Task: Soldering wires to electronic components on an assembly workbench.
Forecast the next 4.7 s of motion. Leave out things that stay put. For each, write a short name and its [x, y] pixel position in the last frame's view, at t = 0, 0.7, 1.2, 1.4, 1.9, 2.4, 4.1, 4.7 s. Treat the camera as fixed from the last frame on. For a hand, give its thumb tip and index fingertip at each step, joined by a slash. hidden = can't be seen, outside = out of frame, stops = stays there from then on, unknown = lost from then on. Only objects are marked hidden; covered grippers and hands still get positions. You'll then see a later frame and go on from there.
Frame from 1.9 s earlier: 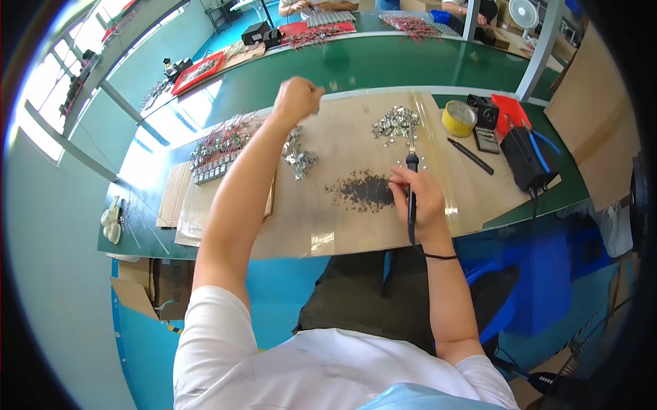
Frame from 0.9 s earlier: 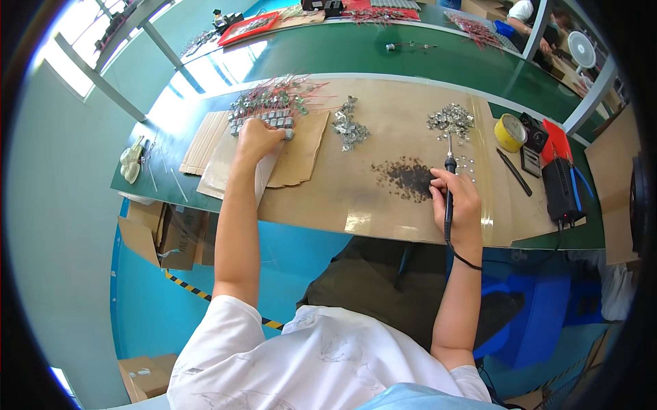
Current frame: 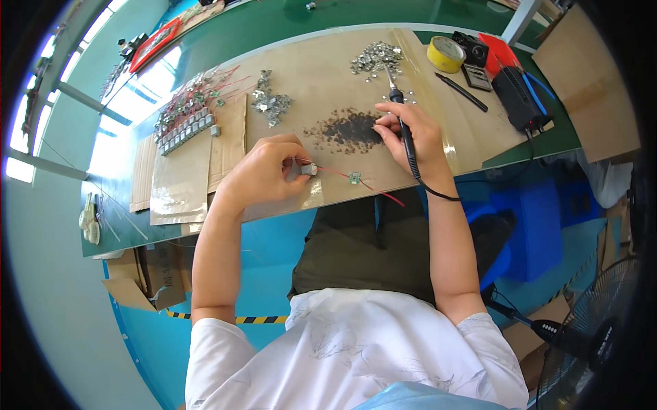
black soldering iron: [402, 121] [389, 119] [419, 137] [418, 145] [415, 149] [413, 150] [394, 164] [394, 145]
small motor with red wires and circuit board: [334, 173] [344, 172] [344, 172] [344, 172] [344, 172] [344, 172] [368, 158] [364, 150]
thin solder wire: hidden [305, 222] [306, 224] [306, 212] [310, 201] [312, 201] [300, 183] [299, 185]
left hand: [302, 177]/[306, 160] [343, 110]/[338, 110] [345, 109]/[338, 111] [346, 120]/[339, 118] [350, 129]/[344, 126] [350, 130]/[343, 129] [357, 158]/[364, 151] [358, 153]/[359, 152]
right hand: [383, 127]/[383, 107] [373, 128]/[367, 109] [406, 137]/[408, 113] [413, 144]/[411, 129] [407, 143]/[404, 136] [406, 144]/[404, 135] [379, 170]/[376, 153] [377, 150]/[375, 128]

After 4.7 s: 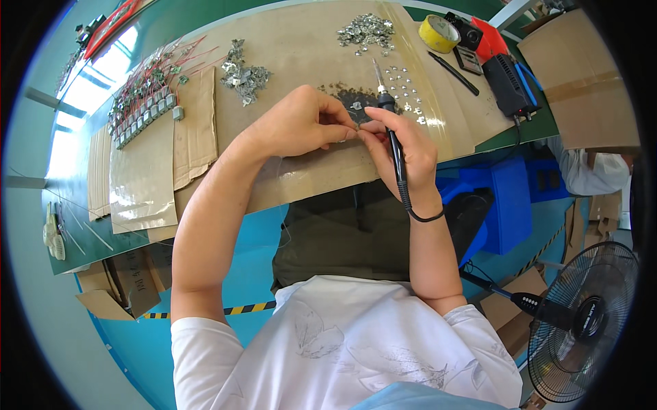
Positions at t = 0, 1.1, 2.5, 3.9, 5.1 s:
black soldering iron: [391, 127] [413, 130] [416, 126] [398, 109] [440, 110]
small motor with red wires and circuit board: [354, 131] [348, 129] [349, 128] [351, 128] [322, 109]
thin solder wire: [279, 172] [287, 217] hidden hidden hidden
left hand: [348, 134]/[347, 133] [338, 108]/[331, 104] [340, 109]/[333, 107] [340, 111]/[334, 108] [337, 56]/[322, 37]
right hand: [369, 131]/[372, 107] [401, 124]/[398, 113] [405, 122]/[401, 108] [386, 109]/[380, 93] [427, 107]/[429, 89]

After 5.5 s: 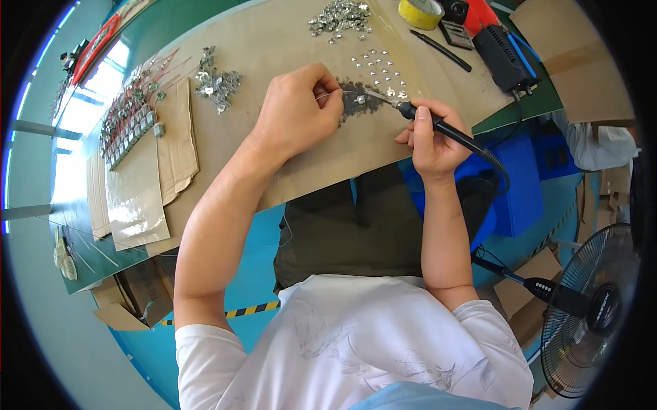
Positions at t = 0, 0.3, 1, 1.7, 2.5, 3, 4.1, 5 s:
small motor with red wires and circuit board: [326, 95] [328, 97] [331, 101] [334, 100] [336, 98] [332, 93] [334, 90] [344, 101]
thin solder wire: [279, 184] [289, 190] [291, 193] [292, 203] [296, 203] [289, 203] stops
left hand: [335, 92]/[328, 91] [338, 103]/[333, 100] [339, 104]/[333, 102] [339, 104]/[334, 104] [342, 102]/[337, 97] [327, 86]/[329, 82] [331, 95]/[324, 90] [343, 102]/[338, 100]
right hand: [419, 108]/[415, 100] [416, 114]/[411, 106] [405, 113]/[404, 109] [404, 112]/[403, 109] [411, 111]/[409, 107] [413, 110]/[410, 105] [413, 111]/[410, 107] [407, 111]/[404, 106]

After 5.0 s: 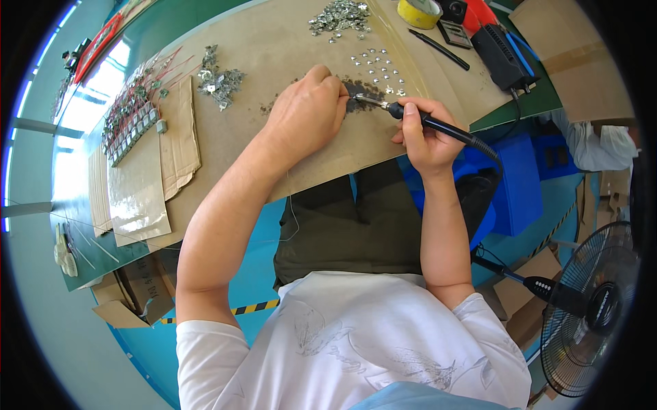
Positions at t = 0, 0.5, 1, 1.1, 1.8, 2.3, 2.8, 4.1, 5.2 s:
black soldering iron: [415, 116] [415, 116] [414, 117] [415, 117] [430, 41] [341, 18] [258, 48] [388, 74] [368, 77]
small motor with red wires and circuit board: [344, 96] [347, 97] [347, 98] [348, 98] [271, 131] [285, 123] [295, 117] [294, 106] outside
thin solder wire: [289, 195] [293, 197] [294, 196] [294, 196] [309, 204] [323, 190] [330, 186] hidden hidden
left hand: [343, 98]/[338, 96] [346, 99]/[341, 96] [346, 99]/[341, 97] [346, 99]/[341, 97] [347, 105]/[345, 101] [354, 103]/[353, 98] [358, 105]/[359, 98] [296, 116]/[271, 112] [229, 72]/[223, 33]
right hand: [406, 106]/[403, 102] [406, 106]/[404, 101] [405, 107]/[402, 103] [406, 107]/[403, 103] [408, 32]/[406, 13] [321, 21]/[306, 17] [252, 71]/[231, 61] [367, 74]/[360, 54] [354, 85]/[347, 64]

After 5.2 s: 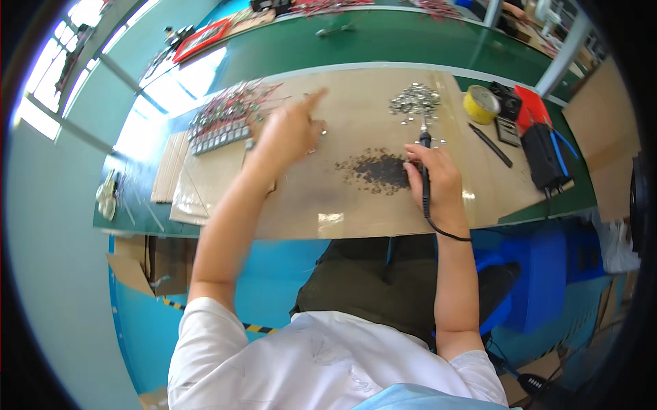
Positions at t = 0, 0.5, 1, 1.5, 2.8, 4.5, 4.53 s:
black soldering iron: [425, 162] [428, 165] [437, 161] [421, 165] [450, 189] hidden hidden
small motor with red wires and circuit board: [249, 142] [251, 139] [341, 193] [364, 209] stops
thin solder wire: hidden [252, 208] hidden hidden [334, 230] stops
left hand: [320, 123]/[323, 89] [257, 140]/[244, 142] [318, 195]/[319, 183] [369, 131]/[358, 130] [383, 155]/[378, 152] [388, 163]/[382, 156] [388, 162]/[382, 156]
right hand: [414, 165]/[412, 147] [415, 167]/[413, 151] [417, 165]/[420, 146] [403, 169]/[403, 152] [436, 184]/[442, 168] unknown

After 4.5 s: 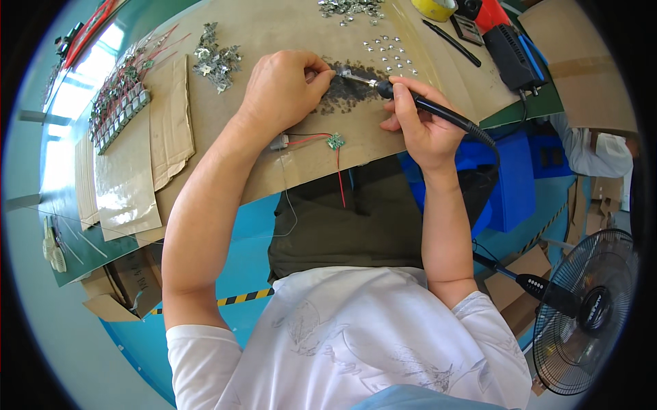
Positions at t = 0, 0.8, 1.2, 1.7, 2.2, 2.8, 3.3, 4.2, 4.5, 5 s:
black soldering iron: hidden [393, 126] [372, 133] [387, 117] [390, 103] [409, 99] [404, 99] [404, 100] [404, 100] [427, 86]
small motor with red wires and circuit board: [316, 139] [316, 139] [331, 134] [326, 116] [315, 103] [316, 112] [321, 108] [324, 105] stops
left hand: [330, 74]/[319, 69] [312, 53]/[312, 59] [332, 129]/[333, 120] [328, 108]/[341, 100] [334, 85]/[325, 88] [323, 78]/[315, 74] stops

